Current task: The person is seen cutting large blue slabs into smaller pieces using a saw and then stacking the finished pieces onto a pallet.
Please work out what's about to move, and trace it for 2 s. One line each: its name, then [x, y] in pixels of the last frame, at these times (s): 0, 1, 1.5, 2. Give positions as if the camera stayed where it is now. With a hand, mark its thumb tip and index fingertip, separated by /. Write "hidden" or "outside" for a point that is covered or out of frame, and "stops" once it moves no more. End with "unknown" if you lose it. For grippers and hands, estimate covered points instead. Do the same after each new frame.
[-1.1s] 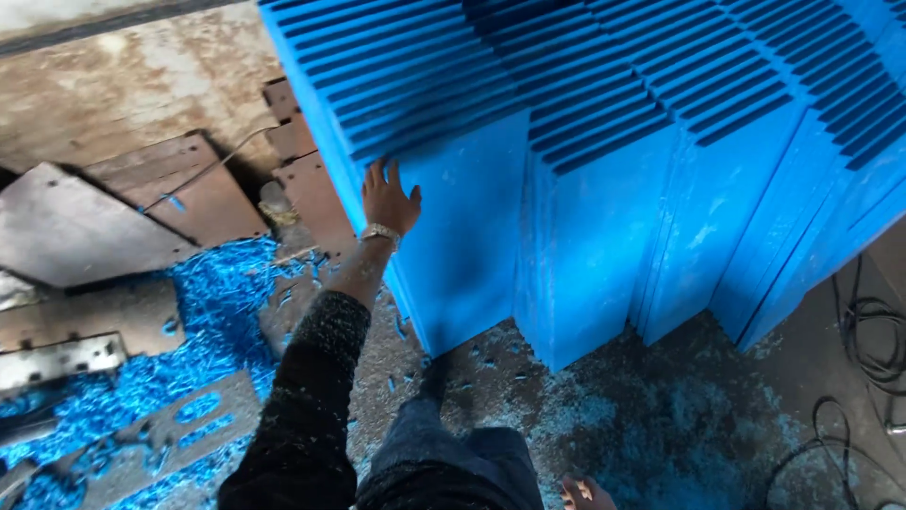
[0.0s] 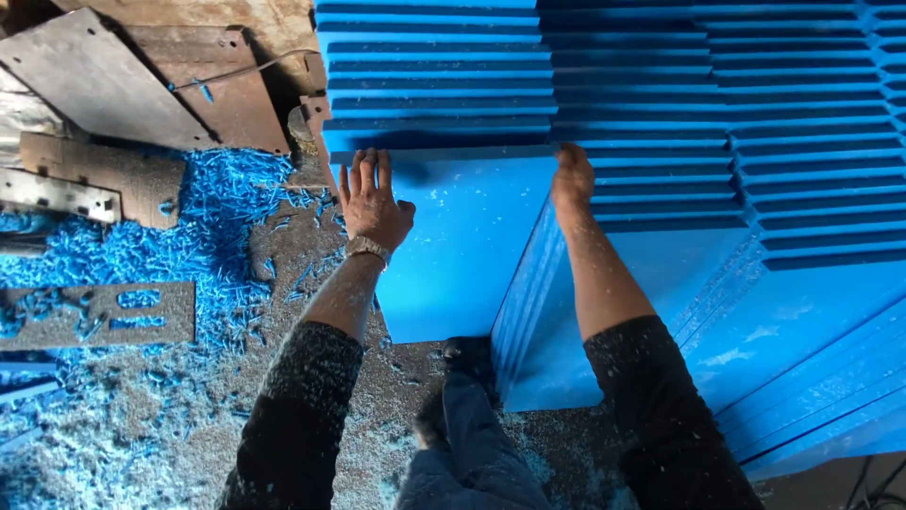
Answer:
large blue slab: [446, 238] outside outside outside
left hand: [401, 203]/[378, 148] outside outside outside
right hand: [561, 152]/[561, 149] [560, 456]/[542, 425] unknown

